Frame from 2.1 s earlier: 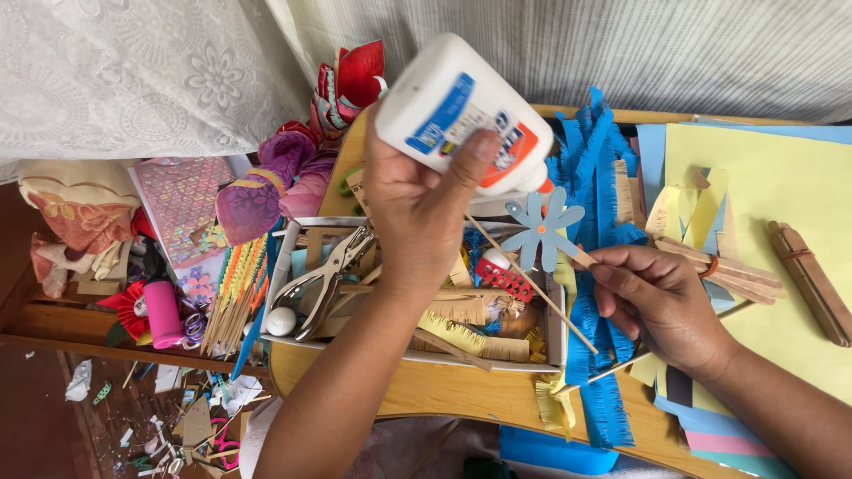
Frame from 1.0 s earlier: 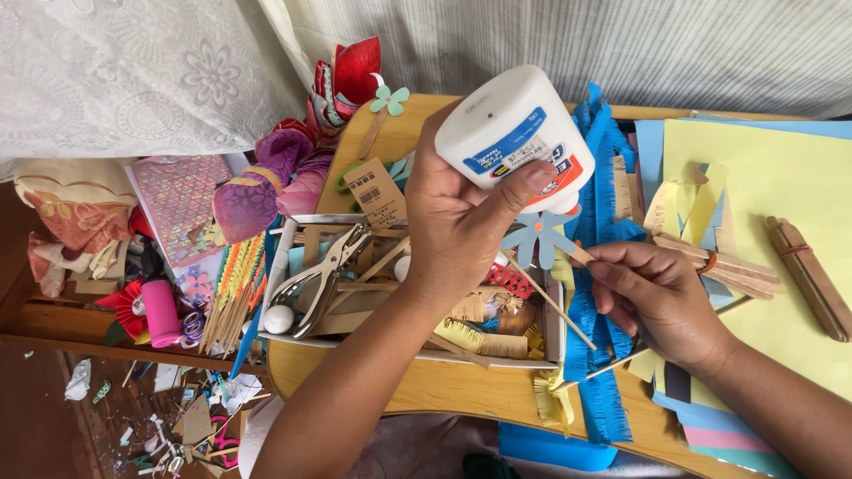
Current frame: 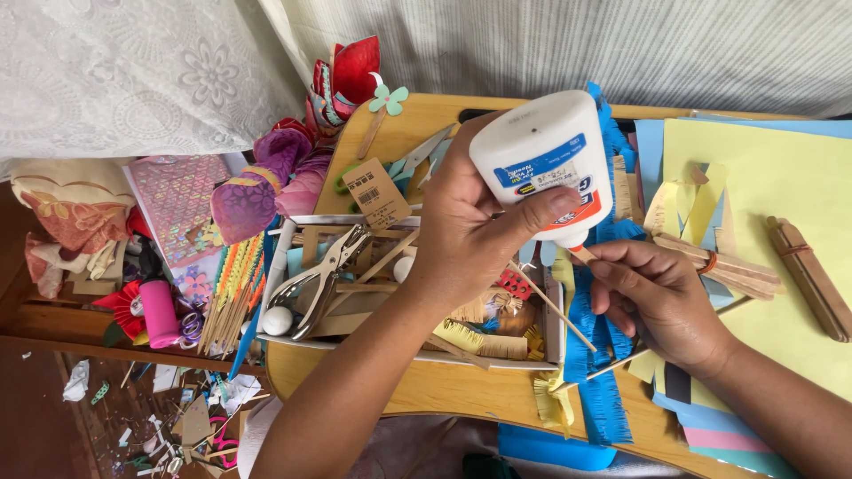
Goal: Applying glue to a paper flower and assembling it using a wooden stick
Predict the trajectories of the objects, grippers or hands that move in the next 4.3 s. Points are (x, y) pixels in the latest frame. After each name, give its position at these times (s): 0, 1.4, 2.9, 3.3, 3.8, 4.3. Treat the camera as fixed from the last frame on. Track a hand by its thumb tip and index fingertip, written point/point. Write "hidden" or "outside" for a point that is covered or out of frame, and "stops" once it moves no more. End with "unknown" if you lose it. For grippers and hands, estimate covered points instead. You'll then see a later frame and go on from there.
white glue bottle with orange tip: (546, 165) (516, 158) (483, 142) (445, 68) (378, 60) (389, 81)
blue paper flower on a popsicle stick: (547, 249) (558, 232) (556, 213) (561, 209) (582, 202) (586, 203)
left hand: (568, 204)/(532, 137) (539, 198)/(502, 115) (514, 171)/(471, 101) (482, 102)/(399, 3) (380, 115)/(384, 117) (386, 115)/(397, 121)
right hand: (602, 266)/(583, 258) (611, 259)/(592, 250) (613, 260)/(594, 250) (615, 258)/(599, 251) stops

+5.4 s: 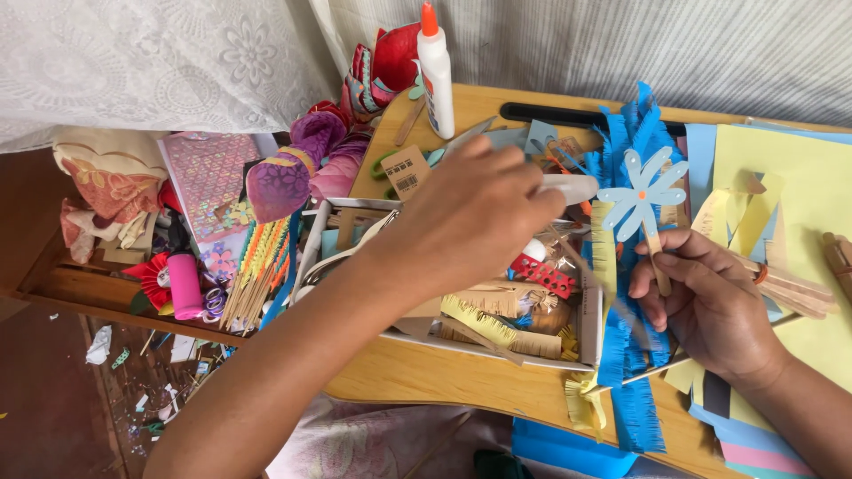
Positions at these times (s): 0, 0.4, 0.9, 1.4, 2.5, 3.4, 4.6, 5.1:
long thin wooden skewer: (580, 263) (481, 296) (518, 347) (503, 323) (470, 304) (488, 333) (543, 364) (525, 350)
left hand: (541, 210)/(545, 204) (568, 301)/(588, 303) (536, 349)/(540, 320) (533, 304)/(524, 310) (548, 283)/(573, 250) (561, 322)/(573, 313) (558, 332)/(562, 339) (549, 318)/(550, 322)

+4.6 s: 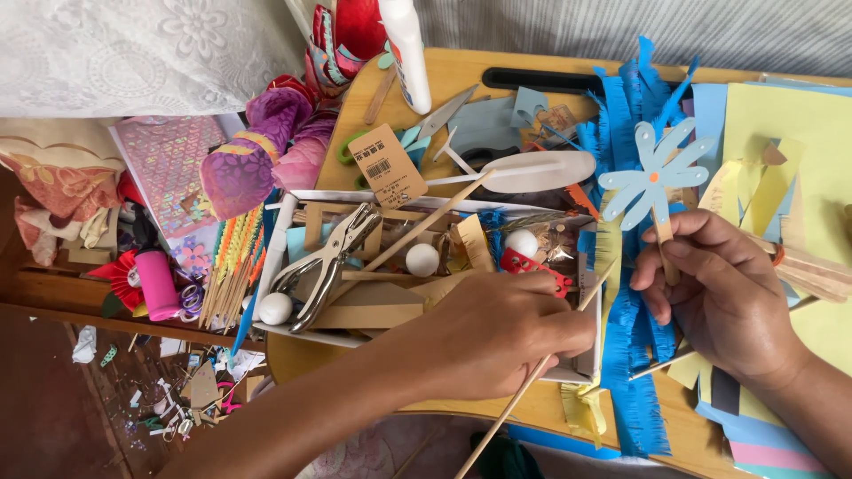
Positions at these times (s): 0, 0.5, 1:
long thin wooden skewer: (535, 373) (514, 364) (368, 345)
left hand: (550, 339)/(555, 349) (540, 328)/(540, 338) (503, 342)/(533, 305)

